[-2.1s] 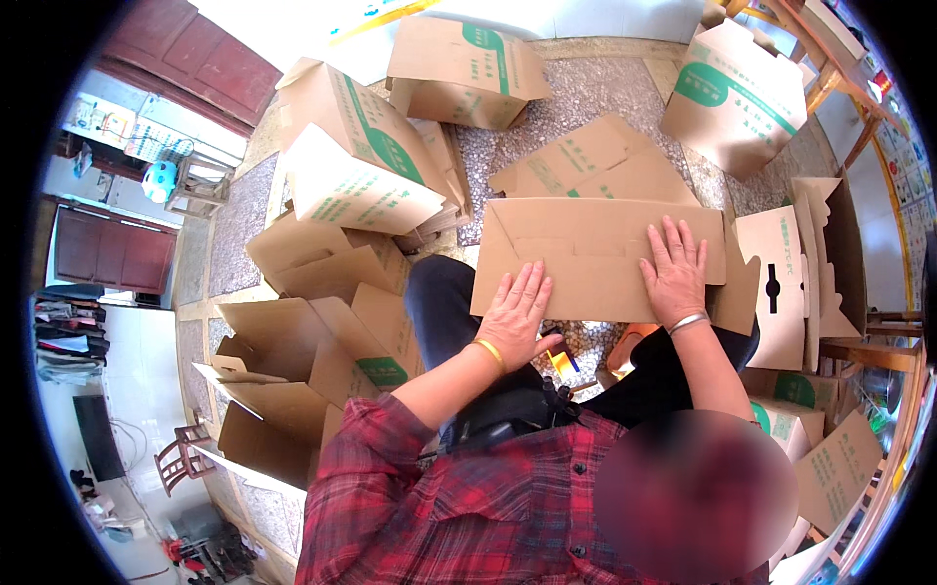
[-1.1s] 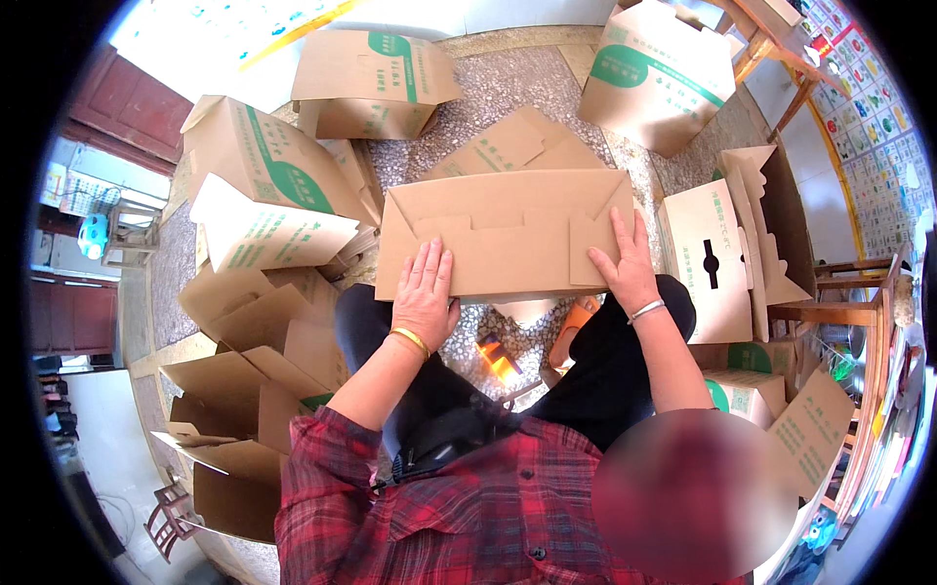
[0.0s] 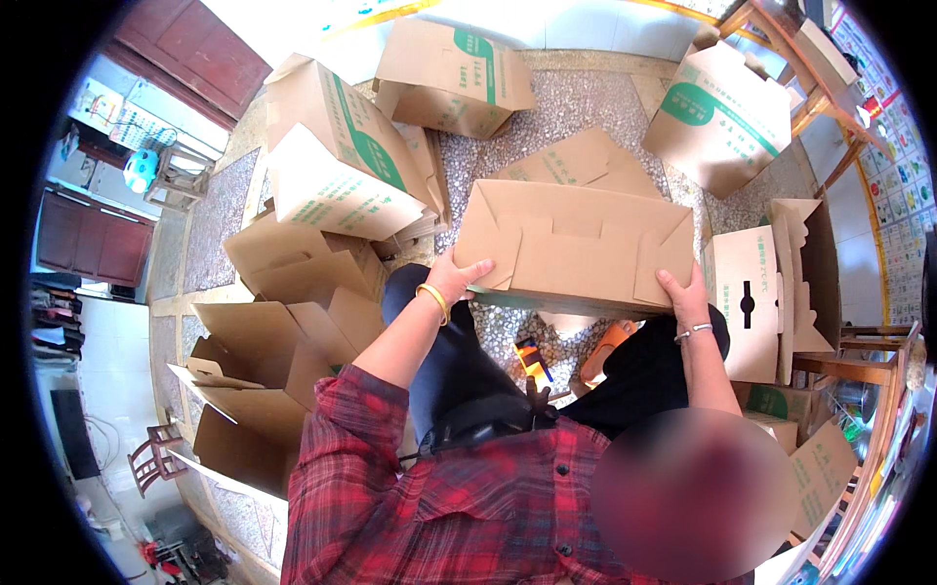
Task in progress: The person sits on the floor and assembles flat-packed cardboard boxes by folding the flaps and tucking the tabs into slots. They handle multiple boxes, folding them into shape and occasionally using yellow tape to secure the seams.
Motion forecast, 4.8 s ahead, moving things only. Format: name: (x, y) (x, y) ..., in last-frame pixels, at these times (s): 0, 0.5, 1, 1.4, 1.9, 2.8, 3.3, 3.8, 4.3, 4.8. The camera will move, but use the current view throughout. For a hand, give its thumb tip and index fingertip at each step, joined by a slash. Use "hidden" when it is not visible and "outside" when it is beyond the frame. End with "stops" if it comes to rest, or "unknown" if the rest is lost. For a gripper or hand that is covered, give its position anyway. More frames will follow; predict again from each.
left hand: (493, 263)/(476, 247) (477, 264)/(459, 228) (490, 261)/(464, 240) (489, 266)/(471, 230) (589, 255)/(584, 211) (581, 324)/(592, 316) (595, 269)/(593, 261) (588, 248)/(585, 230) (463, 285)/(459, 235) (455, 280)/(468, 245)
right hand: (659, 271)/(675, 251) (673, 295)/(705, 264) (660, 283)/(686, 261) (657, 296)/(696, 259) (669, 307)/(688, 268) (680, 326)/(687, 277) (670, 296)/(678, 275) (650, 270)/(664, 236) (649, 266)/(653, 251) (654, 345)/(659, 339)

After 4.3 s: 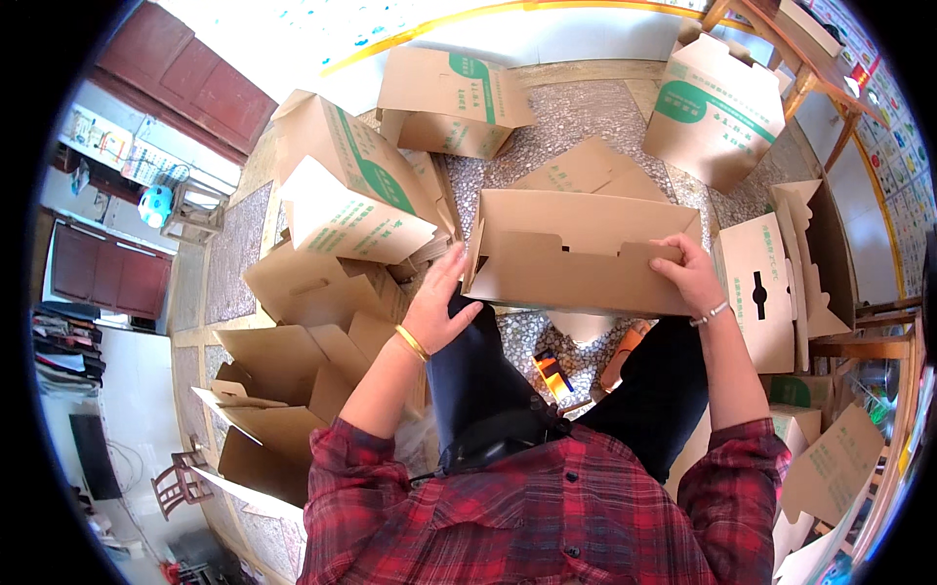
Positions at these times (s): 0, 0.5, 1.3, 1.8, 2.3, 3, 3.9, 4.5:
brown cardboard box with green print: (586, 252) (588, 261) (588, 253) (586, 248) (587, 252) (581, 232) (582, 249) (584, 271)
left hand: (475, 299)/(468, 252) (468, 295)/(478, 261) (500, 268)/(499, 244) (503, 264)/(491, 253) (497, 261)/(493, 261) (465, 278)/(450, 247) (497, 246)/(479, 237) (519, 232)/(500, 200)
right hand: (654, 267)/(657, 252) (663, 344)/(668, 337) (653, 270)/(669, 242) (662, 269)/(705, 230) (664, 275)/(687, 247) (679, 293)/(727, 247) (663, 278)/(685, 254) (652, 297)/(679, 265)

